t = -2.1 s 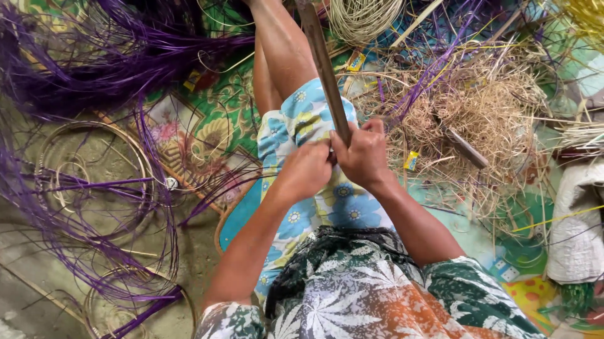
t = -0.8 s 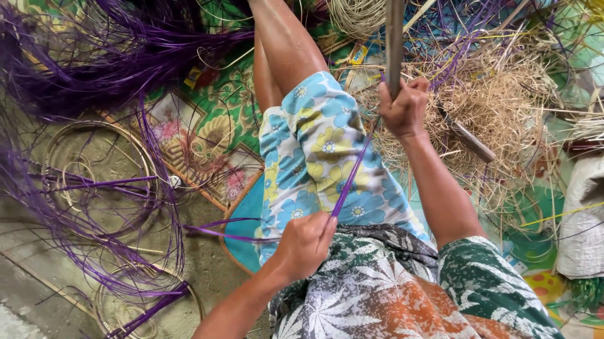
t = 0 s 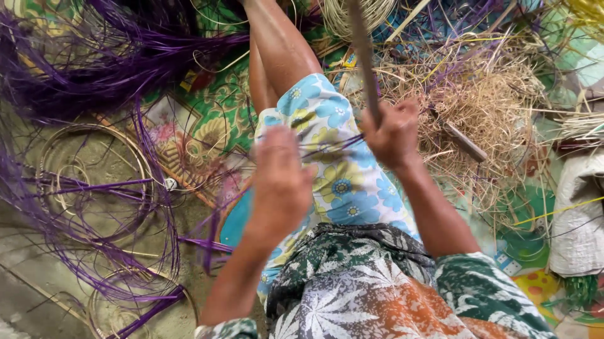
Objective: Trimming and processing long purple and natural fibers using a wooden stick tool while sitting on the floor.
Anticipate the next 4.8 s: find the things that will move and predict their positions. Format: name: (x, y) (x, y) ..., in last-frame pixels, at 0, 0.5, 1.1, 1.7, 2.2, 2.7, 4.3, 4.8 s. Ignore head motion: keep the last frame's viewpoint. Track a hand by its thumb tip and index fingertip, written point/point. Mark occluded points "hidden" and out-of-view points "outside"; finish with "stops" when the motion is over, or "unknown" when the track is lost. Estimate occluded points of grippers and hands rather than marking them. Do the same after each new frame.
wooden stick tool: (364, 61) (326, 83) (386, 51) (443, 44) (500, 44) (542, 64) hidden hidden
small bunch of purple fibers: (335, 147) (342, 171) (350, 168) (327, 186) (232, 199) (4, 170) (315, 226) (213, 199)
left hand: (314, 162)/(297, 133) (342, 166)/(339, 161) (340, 186)/(333, 206) (261, 252)/(272, 260) (16, 294)/(32, 322) outside (242, 212)/(247, 209) (185, 167)/(187, 169)
right hand: (363, 111)/(373, 120) (335, 132)/(349, 145) (370, 92)/(373, 107) (419, 79)/(416, 90) (470, 76)/(464, 84) (499, 78)/(506, 75) unknown

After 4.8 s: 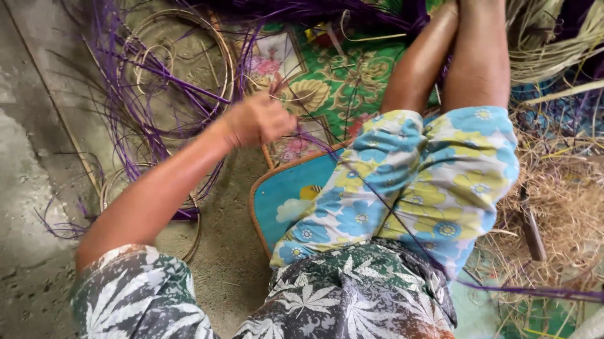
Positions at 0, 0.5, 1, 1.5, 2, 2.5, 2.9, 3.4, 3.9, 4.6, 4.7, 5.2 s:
wooden stick tool: hidden (544, 113) (498, 126) (493, 134) (515, 101) (510, 121) (506, 131) (497, 123) (438, 99) (438, 114) (438, 115) (442, 123)
small bunch of purple fibers: (326, 149) (105, 109) (113, 137) (124, 161) (127, 140) (127, 140) (127, 140) (127, 140) hidden hidden hidden hidden
small bunch of purple fibers: hidden hidden hidden hidden hidden hidden outside (312, 19) (349, 80) (333, 52) (334, 51) (330, 16)
left hand: (283, 103)/(280, 107) (125, 153)/(132, 151) (139, 173)/(138, 174) (149, 202)/(143, 199) (244, 114)/(238, 104) (366, 19)/(370, 15) (364, 1)/(363, 8) (322, 21)/(322, 26) (357, 95)/(357, 88) (357, 37)/(361, 52) (354, 37)/(359, 41) (349, 6)/(351, 10)

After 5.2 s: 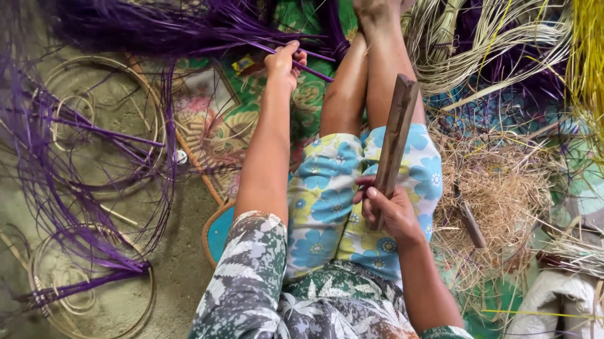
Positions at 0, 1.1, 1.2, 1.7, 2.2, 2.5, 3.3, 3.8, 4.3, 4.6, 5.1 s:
wooden stick tool: (392, 149) (398, 162) (395, 162) (383, 154) (352, 129) (355, 130) (379, 130) (370, 125) (324, 149) (360, 137) (375, 129)
small bunch of purple fibers: (276, 53) (270, 78) (285, 79) (264, 71) (262, 94) (276, 95) (314, 106) (313, 113) (296, 101) (307, 116) (313, 121)
left hand: (292, 43)/(294, 46) (299, 87)/(302, 93) (322, 94)/(319, 100) (298, 89)/(291, 88) (262, 94)/(277, 90) (273, 94)/(285, 106) (340, 135)/(336, 129) (342, 164)/(338, 157) (326, 163)/(326, 157) (314, 146)/(324, 160) (335, 163)/(334, 150)
right hand: (371, 191)/(360, 180) (377, 206)/(364, 193) (375, 205)/(362, 192) (363, 194)/(353, 186) (328, 172)/(320, 168) (324, 182)/(319, 175) (346, 166)/(340, 176) (342, 169)/(336, 177) (333, 174)/(333, 178) (328, 176)/(327, 174) (344, 169)/(340, 173)

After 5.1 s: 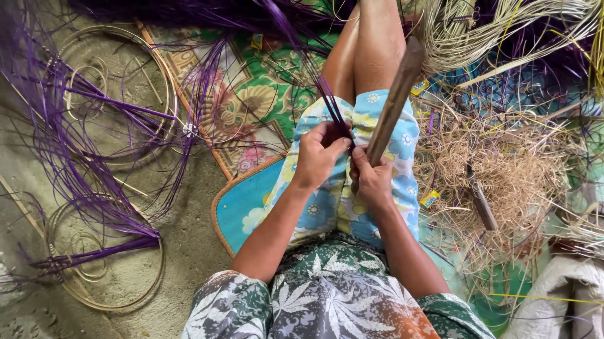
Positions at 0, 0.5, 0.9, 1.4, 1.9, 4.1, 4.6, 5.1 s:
wooden stick tool: (393, 105) (392, 108) (366, 151) (351, 125) (552, 146) outside (393, 143) (603, 154)
small bunch of purple fibers: (327, 97) (333, 103) (318, 123) (325, 103) (367, 107) hidden (235, 148) (595, 130)
left hand: (350, 142)/(349, 128) (352, 146)/(350, 139) (316, 118)/(326, 127) (336, 120)/(342, 128) (187, 43)/(199, 44) (255, 64)/(272, 74) unknown
right hand: (358, 148)/(354, 152) (347, 153)/(349, 155) (334, 184)/(339, 192) (336, 162)/(338, 164) (522, 159)/(528, 157) (575, 122)/(581, 125) (423, 158)/(409, 162) (595, 123)/(586, 121)

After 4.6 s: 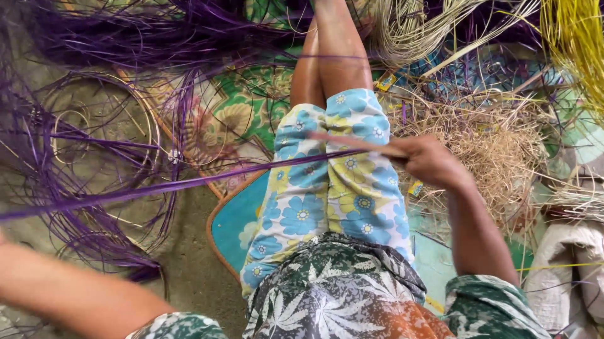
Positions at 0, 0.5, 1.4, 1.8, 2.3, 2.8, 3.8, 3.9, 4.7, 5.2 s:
wooden stick tool: (363, 145) (565, 119) (464, 97) (461, 100) (440, 107) (434, 120) (424, 97) (395, 88) (423, 85) (483, 97)
small bunch of purple fibers: (212, 178) (551, 98) (419, 119) (402, 123) (381, 109) (366, 121) (373, 136) (371, 144) (383, 143) (383, 157)
right hand: (394, 154)/(382, 161) (551, 91)/(541, 91) (400, 116)/(401, 128) (410, 110)/(403, 123) (390, 119)/(391, 129) (417, 125)/(402, 133) (396, 130)/(389, 145) (374, 136)/(377, 149) (405, 110)/(405, 122) (465, 105)/(456, 117)

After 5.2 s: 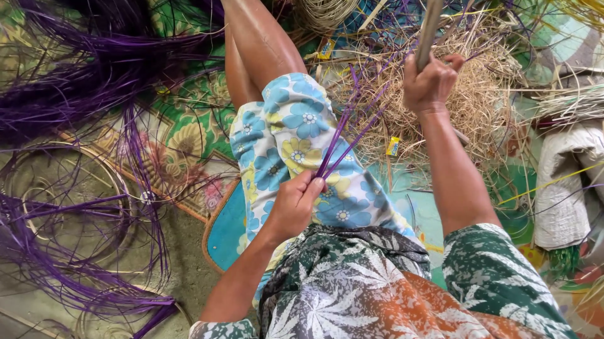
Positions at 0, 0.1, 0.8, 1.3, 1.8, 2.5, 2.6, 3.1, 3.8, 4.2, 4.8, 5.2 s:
wooden stick tool: (428, 36) (444, 33) (292, 96) (388, 46) (443, 36) (325, 184) (327, 174) (395, 51) (457, 46) (334, 142) (429, 41) (431, 64)
small bunch of purple fibers: (338, 146) (335, 151) (325, 120) (330, 152) (310, 157) (318, 135) (318, 135) (329, 142) (323, 146) (319, 133) (312, 148) (321, 147)
left hand: (320, 182)/(326, 191) (315, 187)/(320, 197) (316, 157)/(324, 169) (321, 178)/(328, 192) (305, 179)/(311, 190) (311, 158)/(303, 168) (312, 160)/(303, 169) (324, 165)/(324, 173) (307, 175)/(305, 188) (316, 164)/(314, 172) (305, 174)/(306, 185) (305, 173)/(310, 187)
right hand: (412, 52)/(409, 66) (427, 47)/(422, 63) (312, 138)/(322, 147) (369, 72)/(376, 85) (424, 56)/(418, 64) (303, 163)/(308, 157) (305, 163)/(310, 154) (363, 81)/(363, 97) (434, 56)/(424, 62) (314, 152)/(319, 162) (397, 63)/(400, 75) (407, 86)/(403, 91)

